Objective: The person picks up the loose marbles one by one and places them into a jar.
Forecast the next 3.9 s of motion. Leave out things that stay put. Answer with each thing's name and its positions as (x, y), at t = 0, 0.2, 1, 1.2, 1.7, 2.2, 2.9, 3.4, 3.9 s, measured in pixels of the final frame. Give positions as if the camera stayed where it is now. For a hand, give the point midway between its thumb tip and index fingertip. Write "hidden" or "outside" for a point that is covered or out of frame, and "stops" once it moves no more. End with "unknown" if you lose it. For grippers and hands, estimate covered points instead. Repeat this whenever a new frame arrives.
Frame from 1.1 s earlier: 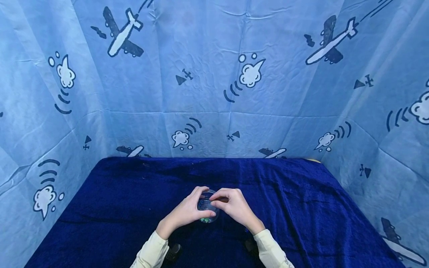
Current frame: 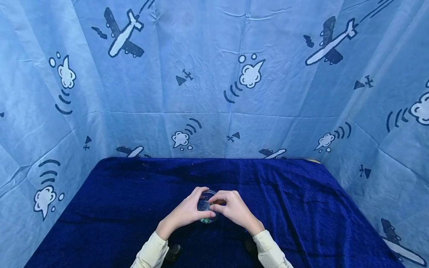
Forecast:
right hand: (218, 204) (217, 204) (217, 205) (217, 205) (219, 206) (218, 205) (227, 197) (232, 199) (247, 204)

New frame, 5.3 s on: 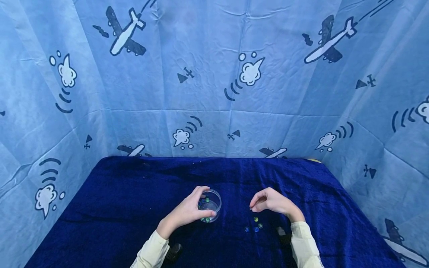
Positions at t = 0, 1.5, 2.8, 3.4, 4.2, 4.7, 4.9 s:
yellow swirl glass marble: (256, 219) (256, 219) (257, 216) (255, 215) (251, 206) (243, 203) (240, 200)
right hand: (260, 208) (264, 209) (263, 214) (263, 213) (258, 205) (252, 202) (248, 199)

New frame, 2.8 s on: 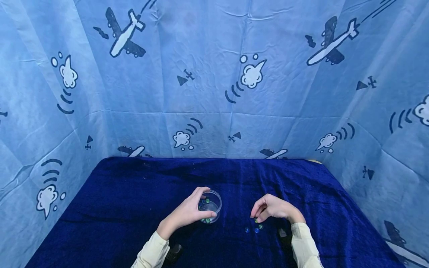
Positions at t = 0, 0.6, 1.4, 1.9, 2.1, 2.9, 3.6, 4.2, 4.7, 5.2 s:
yellow swirl glass marble: (256, 220) (254, 218) (250, 209) (242, 206) (239, 203) (233, 199) (231, 202) (230, 204) (227, 204) (223, 203)
right hand: (263, 218) (262, 217) (258, 209) (251, 205) (248, 202) (242, 199) (239, 201) (238, 203) (236, 204) (231, 203)

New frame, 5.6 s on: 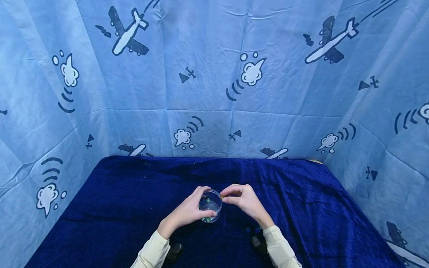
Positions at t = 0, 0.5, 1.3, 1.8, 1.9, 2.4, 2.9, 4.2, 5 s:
yellow swirl glass marble: (221, 197) (219, 197) (217, 199) (216, 199) (216, 199) (216, 199) (216, 199) (216, 200) (211, 219)

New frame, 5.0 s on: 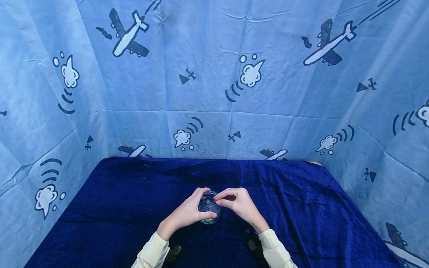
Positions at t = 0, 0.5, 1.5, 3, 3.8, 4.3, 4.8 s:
green swirl glass marble: hidden hidden (261, 227) (261, 227) (261, 228) (258, 224) (254, 212)
right hand: (224, 199) (228, 196) (241, 191) (270, 222) (271, 228) (267, 223) (263, 210)

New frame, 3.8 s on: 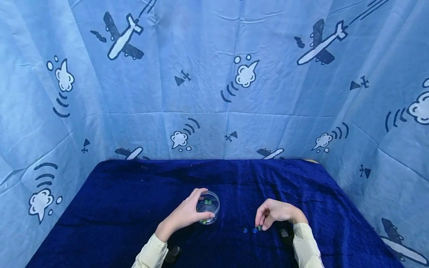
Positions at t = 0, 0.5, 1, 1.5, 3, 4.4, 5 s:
green swirl glass marble: (259, 227) (256, 222) (251, 211) (246, 206) (227, 195) (212, 201) (211, 201)
right hand: (268, 226) (264, 221) (260, 209) (255, 204) (236, 193) (221, 200) (220, 201)

